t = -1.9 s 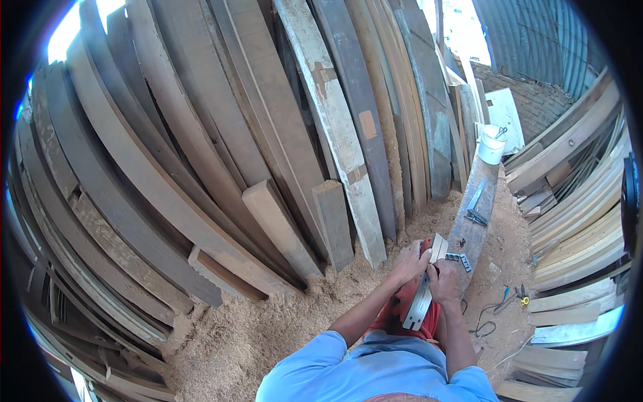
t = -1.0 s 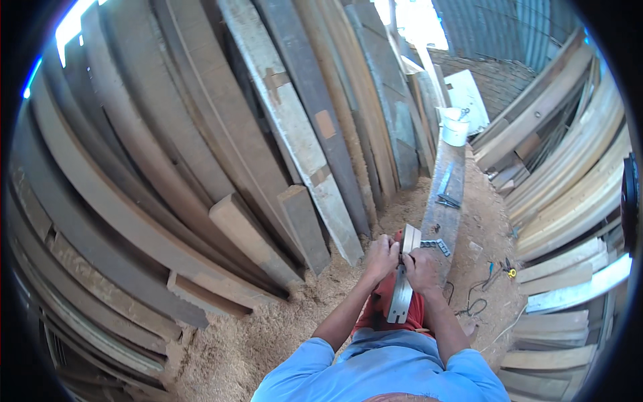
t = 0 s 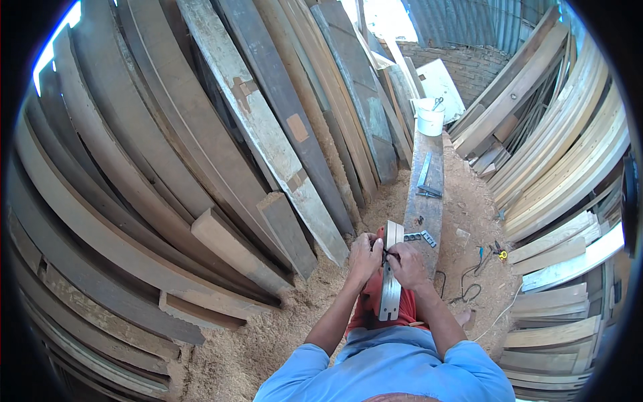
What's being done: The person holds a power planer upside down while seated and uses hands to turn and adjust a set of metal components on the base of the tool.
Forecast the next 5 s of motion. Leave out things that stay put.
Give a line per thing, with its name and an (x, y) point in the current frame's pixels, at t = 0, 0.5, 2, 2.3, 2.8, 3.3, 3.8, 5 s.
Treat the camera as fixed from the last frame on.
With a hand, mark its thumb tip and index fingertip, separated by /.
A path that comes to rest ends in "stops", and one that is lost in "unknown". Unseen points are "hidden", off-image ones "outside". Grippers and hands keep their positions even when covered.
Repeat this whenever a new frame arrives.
left hand: (378, 240)/(373, 238) (379, 240)/(374, 239) (369, 236)/(368, 235) stops
right hand: (391, 255)/(393, 254) (391, 254)/(394, 255) (390, 256)/(392, 255) (389, 262)/(385, 257) (423, 262)/(423, 251) (421, 286)/(420, 282) (392, 258)/(393, 255) (389, 256)/(392, 254)

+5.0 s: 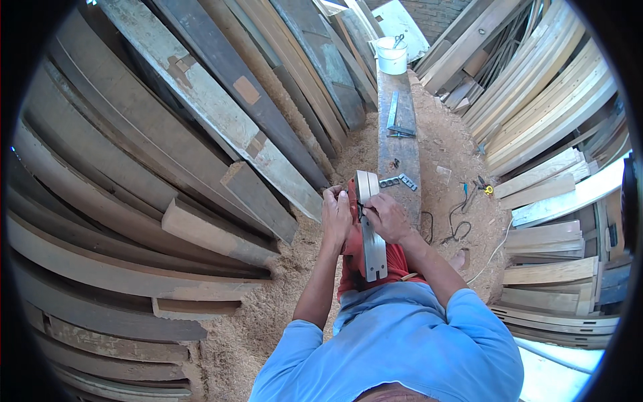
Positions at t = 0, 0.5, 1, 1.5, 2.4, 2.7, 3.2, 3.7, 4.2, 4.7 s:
right hand: (366, 209)/(369, 206) (367, 209)/(369, 207) (368, 208)/(371, 207) (368, 208)/(370, 206) (368, 209)/(369, 205) (369, 208)/(370, 205) (367, 210)/(369, 205) (379, 205)/(379, 203) (381, 211)/(381, 208) (381, 210)/(383, 208)

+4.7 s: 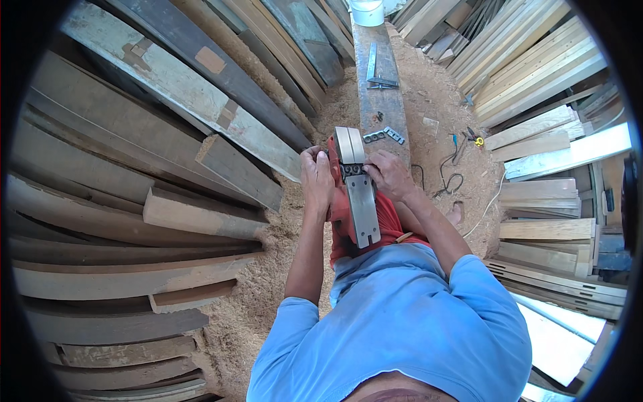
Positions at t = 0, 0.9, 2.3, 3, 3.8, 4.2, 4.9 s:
left hand: (320, 152)/(318, 149) (320, 152)/(319, 150) (317, 152)/(318, 148) (318, 152)/(317, 149) (315, 154)/(315, 151) (318, 155)/(315, 152) (333, 173)/(317, 159)
right hand: (368, 168)/(369, 166) (360, 170)/(361, 167) (349, 170)/(351, 167) (345, 168)/(348, 165) (342, 168)/(346, 166) (346, 170)/(348, 167) (368, 177)/(365, 169)

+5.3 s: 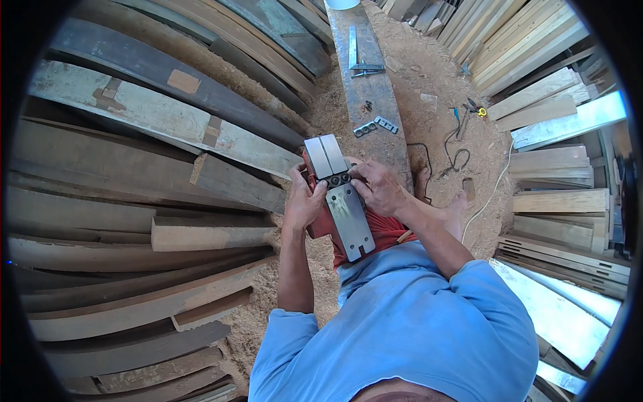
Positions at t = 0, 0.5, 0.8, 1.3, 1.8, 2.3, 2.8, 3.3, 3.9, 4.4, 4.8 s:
left hand: (323, 182)/(305, 165) (322, 177)/(305, 163) (324, 177)/(307, 164) (325, 177)/(307, 163) (325, 176)/(308, 164) (325, 176)/(308, 164) (321, 175)/(306, 161) (315, 173)/(306, 160) stops
right hand: (355, 182)/(352, 174) (347, 176)/(350, 171) (347, 176)/(350, 172) (349, 176)/(351, 170) (340, 180)/(338, 174) (340, 178)/(343, 173) (334, 182)/(332, 175) stops

